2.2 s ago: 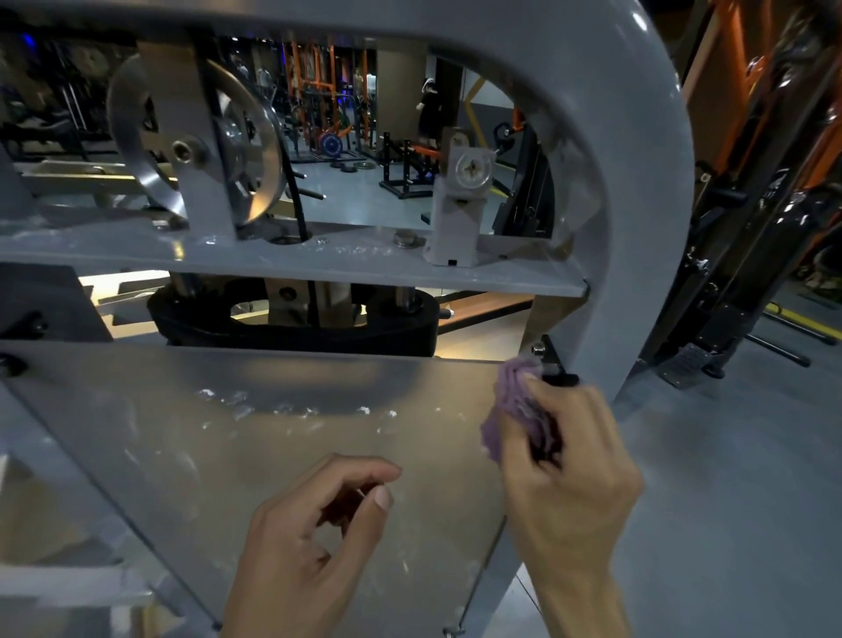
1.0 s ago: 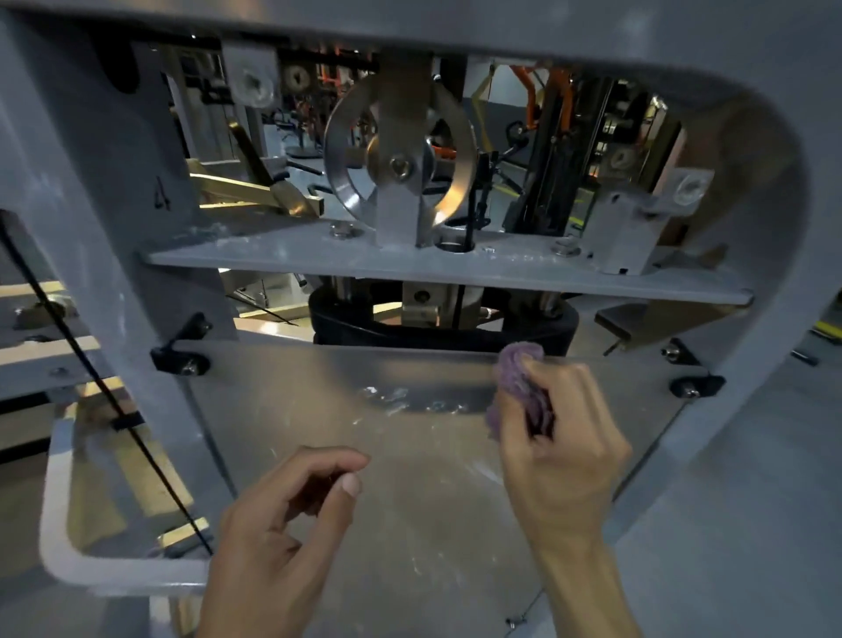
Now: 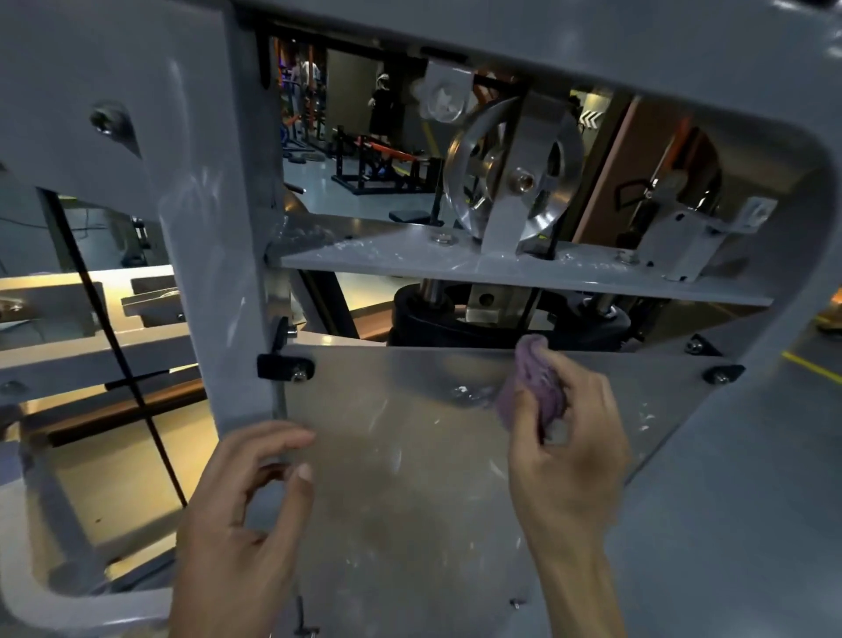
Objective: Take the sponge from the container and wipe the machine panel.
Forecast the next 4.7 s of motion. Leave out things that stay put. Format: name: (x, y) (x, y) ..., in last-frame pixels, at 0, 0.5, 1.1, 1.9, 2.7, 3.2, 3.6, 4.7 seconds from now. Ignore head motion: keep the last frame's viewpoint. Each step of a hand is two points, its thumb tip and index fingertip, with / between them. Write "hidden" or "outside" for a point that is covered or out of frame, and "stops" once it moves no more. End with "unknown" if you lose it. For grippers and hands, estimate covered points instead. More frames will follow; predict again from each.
purple cleaning cloth: (530, 381) (485, 382) (379, 377) (332, 381) (341, 416) (303, 432) (311, 427) (319, 422)
left hand: (306, 471)/(317, 442) (297, 484)/(307, 432) (273, 487)/(280, 425) (285, 488)/(277, 424) (280, 487)/(275, 444) (280, 486)/(270, 456) (278, 486)/(271, 455) (281, 489)/(276, 436)
right hand: (529, 393)/(543, 352) (498, 380)/(502, 356) (396, 388)/(388, 351) (340, 390)/(318, 354) (352, 413)/(337, 384) (312, 432)/(290, 403) (319, 431)/(302, 404) (319, 423)/(325, 420)

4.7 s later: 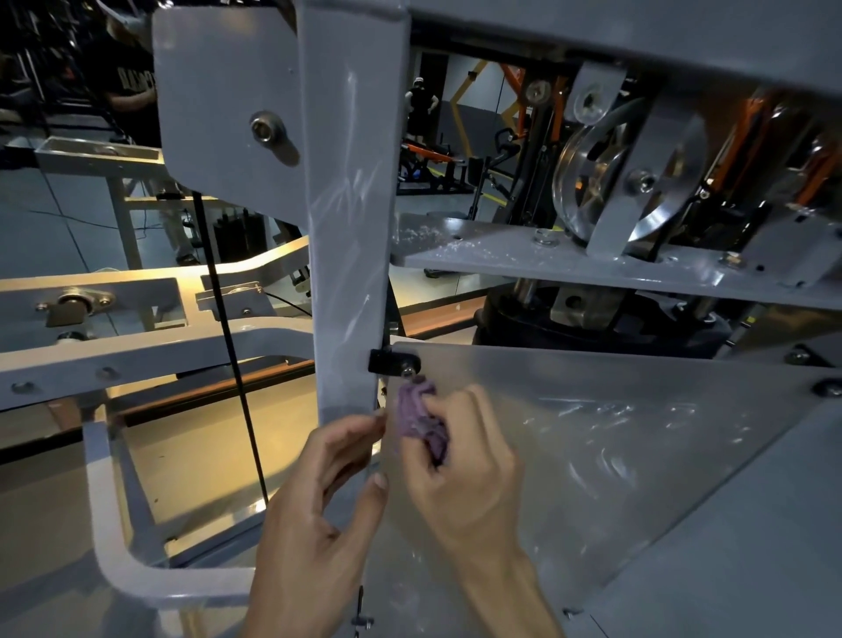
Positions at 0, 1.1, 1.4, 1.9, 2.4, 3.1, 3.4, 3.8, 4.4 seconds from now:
purple cleaning cloth: (422, 417) (540, 449) (550, 434) (451, 437) (458, 451) (491, 413) (494, 425) (487, 447) (524, 415)
left hand: (384, 480)/(385, 429) (377, 478)/(380, 430) (379, 480)/(382, 428) (380, 478)/(387, 433) (381, 478)/(388, 435) (384, 475)/(389, 434) (380, 479)/(388, 436) (390, 481)/(393, 435) (396, 493)/(394, 442)
right hand: (421, 418)/(430, 415) (530, 443)/(556, 412) (534, 449)/(538, 417) (439, 451)/(439, 434) (453, 464)/(448, 445) (487, 425)/(485, 401) (488, 437)/(490, 413) (487, 455)/(487, 434) (526, 432)/(523, 409)

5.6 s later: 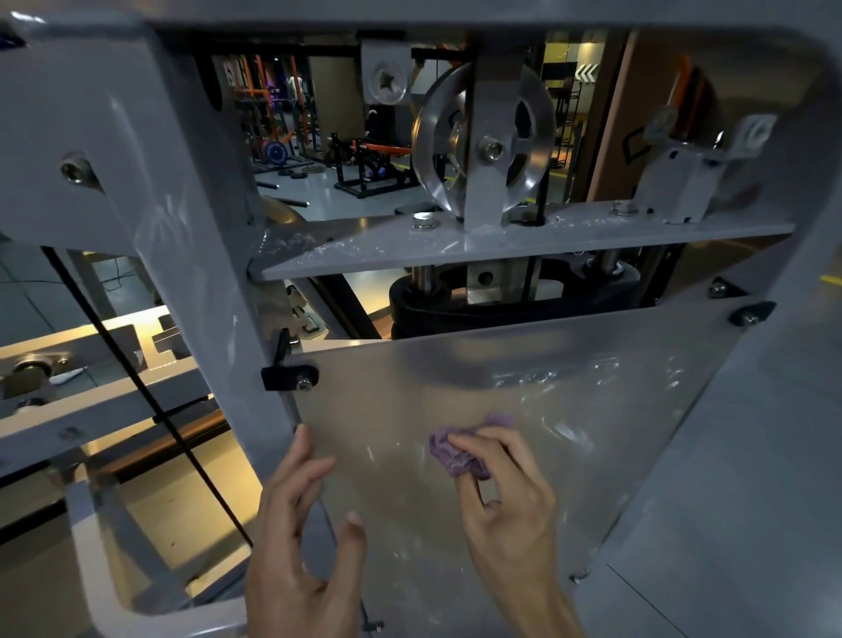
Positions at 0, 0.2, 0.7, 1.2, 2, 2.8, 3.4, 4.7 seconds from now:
purple cleaning cloth: (462, 447) (472, 394) (479, 391) (484, 383) (490, 419) (511, 392) (529, 381) (596, 358)
left hand: (355, 516)/(336, 464) (374, 518)/(363, 454) (448, 496)/(452, 428) (458, 488)/(460, 418) (469, 484)/(465, 424) (491, 482)/(489, 423) (509, 482)/(489, 424) (507, 470)/(507, 411)
right hand: (464, 463)/(454, 437) (471, 408)/(470, 386) (485, 407)/(480, 383) (494, 399)/(488, 373) (494, 428)/(488, 405) (515, 405)/(510, 382) (525, 392)/(527, 371) (605, 368)/(586, 346)

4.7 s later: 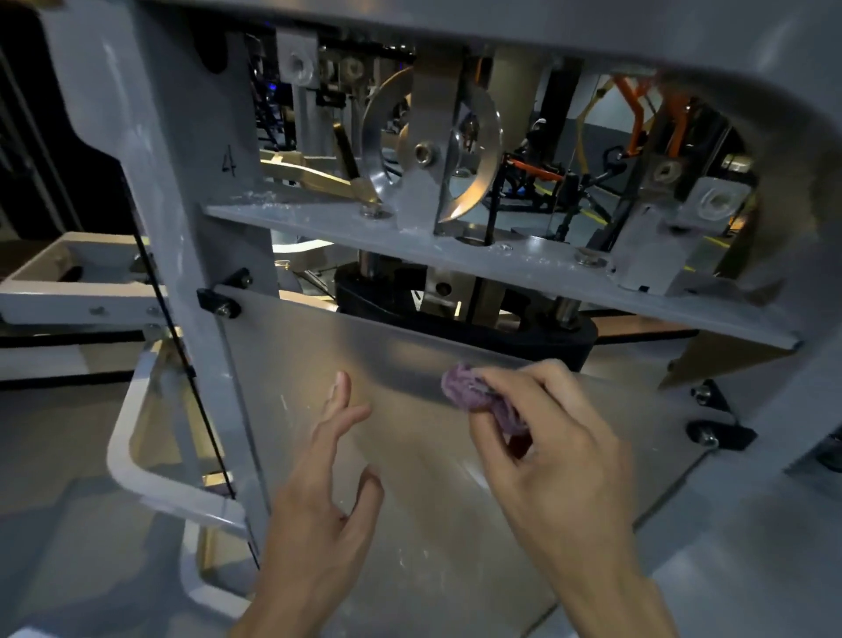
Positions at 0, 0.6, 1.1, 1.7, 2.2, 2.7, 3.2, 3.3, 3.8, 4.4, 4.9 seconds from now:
purple cleaning cloth: (479, 395) (514, 426) (546, 419) (523, 398) (496, 422) (526, 453) (699, 470) (682, 503) (634, 534) (590, 429) (577, 439)
left hand: (375, 470)/(379, 409) (377, 471)/(377, 410) (391, 473)/(382, 409) (394, 476)/(383, 413) (395, 479)/(384, 414) (420, 492)/(418, 421) (472, 522)/(490, 448) stops
right hand: (483, 408)/(474, 379) (520, 437)/(500, 410) (559, 396)/(537, 379) (535, 385)/(557, 384) (511, 413)/(525, 422) (548, 436)/(555, 439) (682, 464)/(682, 431) (669, 490)/(676, 478) (648, 540)/(635, 511) (599, 443)/(593, 416) (590, 442)/(597, 435)

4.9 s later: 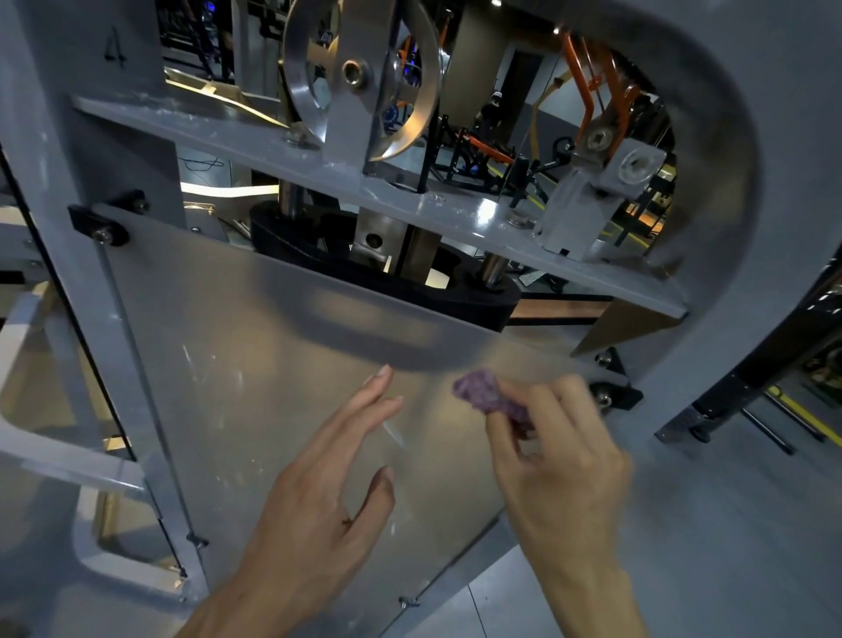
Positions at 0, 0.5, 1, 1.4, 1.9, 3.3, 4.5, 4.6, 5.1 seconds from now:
purple cleaning cloth: (488, 396) (471, 425) (487, 435) (490, 450) (512, 443) (503, 463) (493, 464) (475, 486) (470, 489)
left hand: (387, 475)/(408, 399) (388, 478)/(409, 400) (391, 476)/(414, 404) (397, 479)/(417, 410) (402, 479)/(417, 416) (417, 492)/(430, 429) (416, 489)/(429, 429) (416, 490)/(429, 427) (402, 490)/(425, 427)
right hand: (500, 399)/(506, 392) (486, 428)/(485, 421) (506, 439)/(505, 426) (509, 453)/(503, 442) (529, 450)/(531, 435) (518, 470)/(524, 454) (507, 478)/(515, 460) (485, 501)/(492, 482) (479, 504)/(484, 486)

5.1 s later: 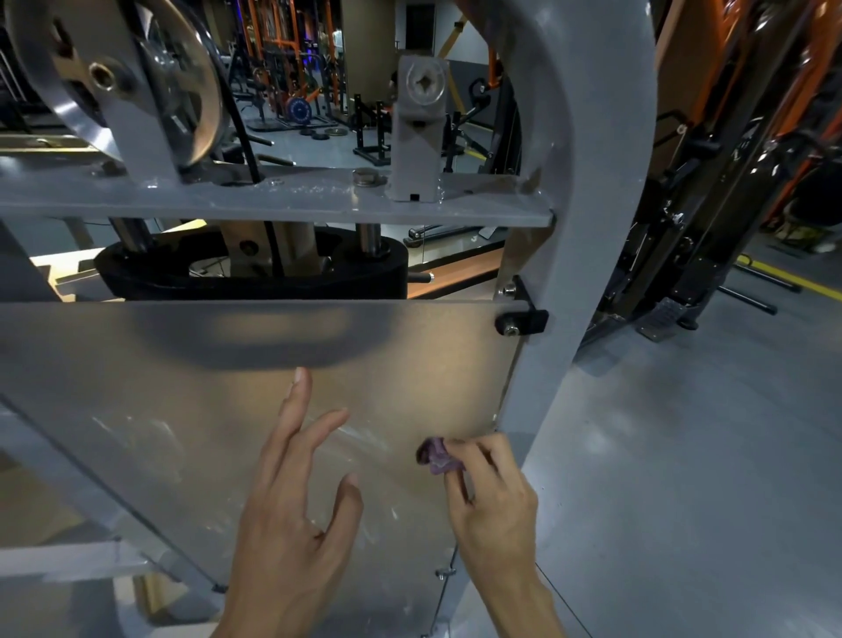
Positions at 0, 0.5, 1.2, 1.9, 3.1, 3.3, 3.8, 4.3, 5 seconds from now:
purple cleaning cloth: (438, 455) (419, 458) (431, 433) (407, 441) (380, 468) (369, 442) (357, 441) (350, 453) (329, 413)
left hand: (349, 483)/(352, 415) (339, 482)/(340, 412) (332, 494)/(334, 427) (324, 499)/(325, 430) (307, 495)/(302, 427) (292, 497)/(287, 428) (254, 484)/(246, 425) (226, 496)/(211, 431) (214, 497)/(203, 431)
right hand: (453, 466)/(447, 448) (434, 469)/(428, 458) (453, 441)/(443, 427) (424, 443)/(414, 435) (396, 464)/(387, 468) (396, 434)/(381, 434) (384, 434)/(369, 432) (372, 448)/(356, 446) (359, 409)/(346, 404)

